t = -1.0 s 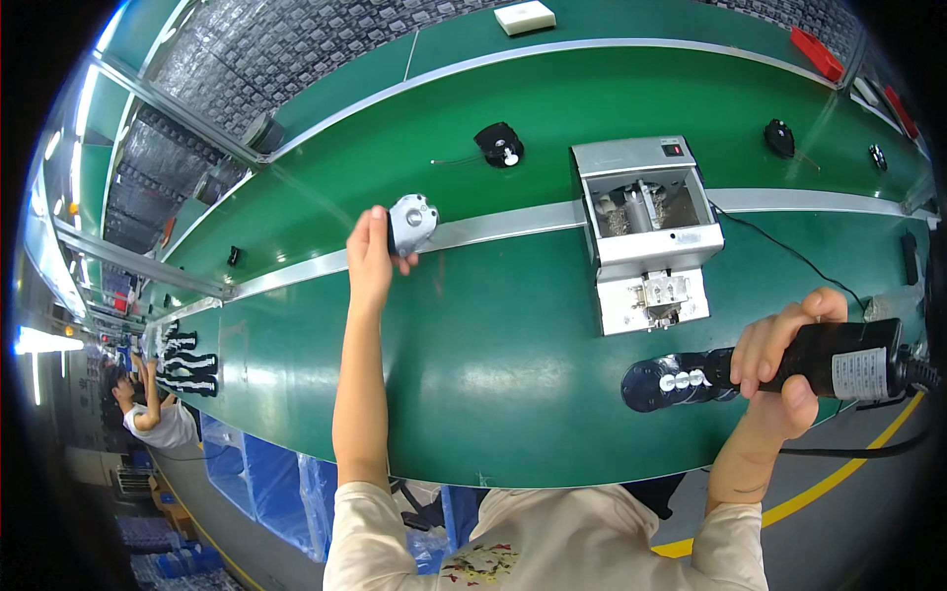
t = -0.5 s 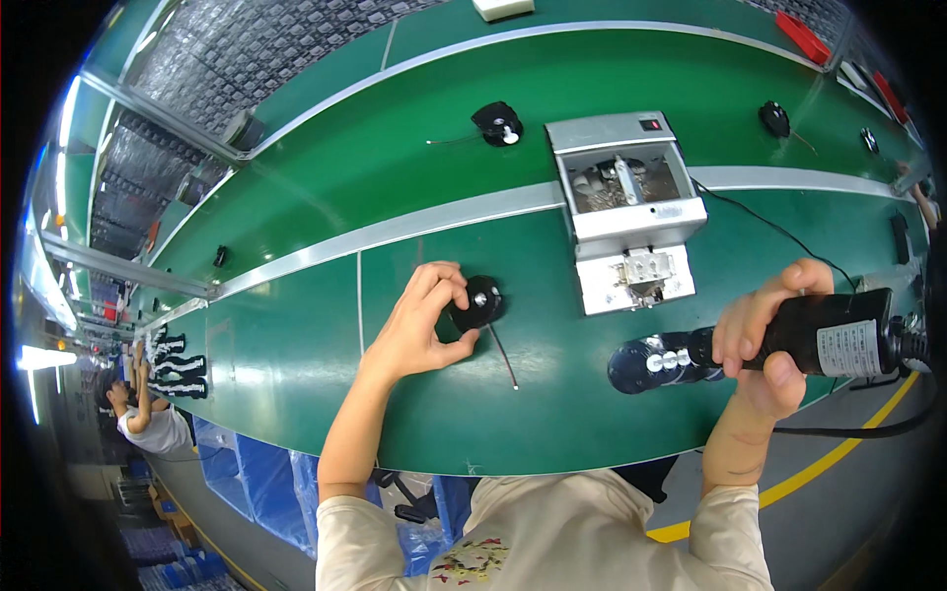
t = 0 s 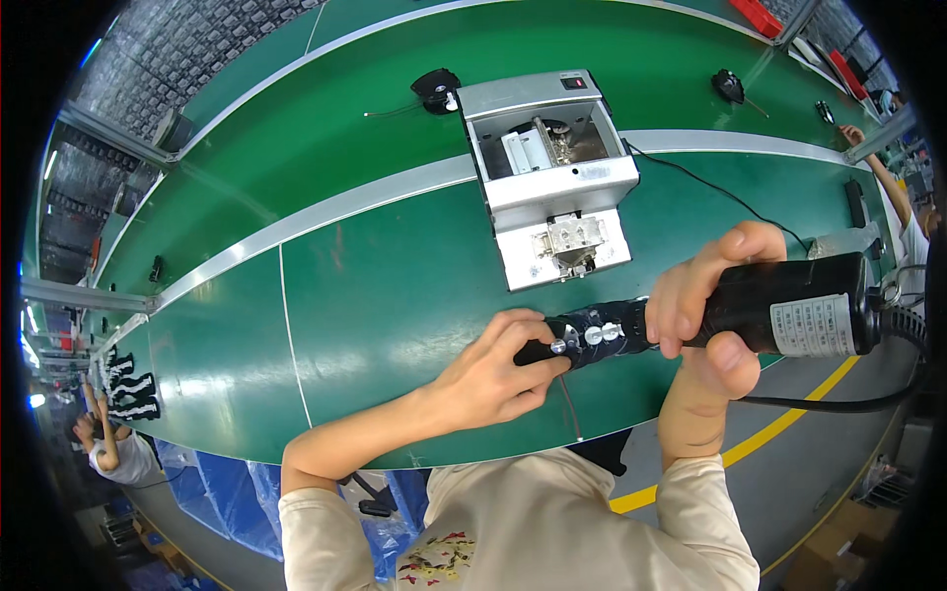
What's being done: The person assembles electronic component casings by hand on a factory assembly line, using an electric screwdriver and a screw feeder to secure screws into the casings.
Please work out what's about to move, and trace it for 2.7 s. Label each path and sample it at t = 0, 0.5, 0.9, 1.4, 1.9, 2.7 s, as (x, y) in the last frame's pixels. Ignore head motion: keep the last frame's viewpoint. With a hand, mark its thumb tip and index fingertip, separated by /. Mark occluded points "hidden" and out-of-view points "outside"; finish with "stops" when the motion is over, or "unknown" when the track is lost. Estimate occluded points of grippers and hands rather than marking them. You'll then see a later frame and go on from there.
black round casing with red wire: (542, 349) (563, 345) (564, 345) (544, 343) stops
black electric screwdriver: (758, 309) (761, 303) (764, 298) (715, 186) (699, 246) (636, 336)
left hand: (539, 380)/(562, 365) (556, 378)/(583, 359) (563, 377)/(582, 361) (552, 371)/(548, 364) (545, 373)/(557, 362) (539, 375)/(556, 364)

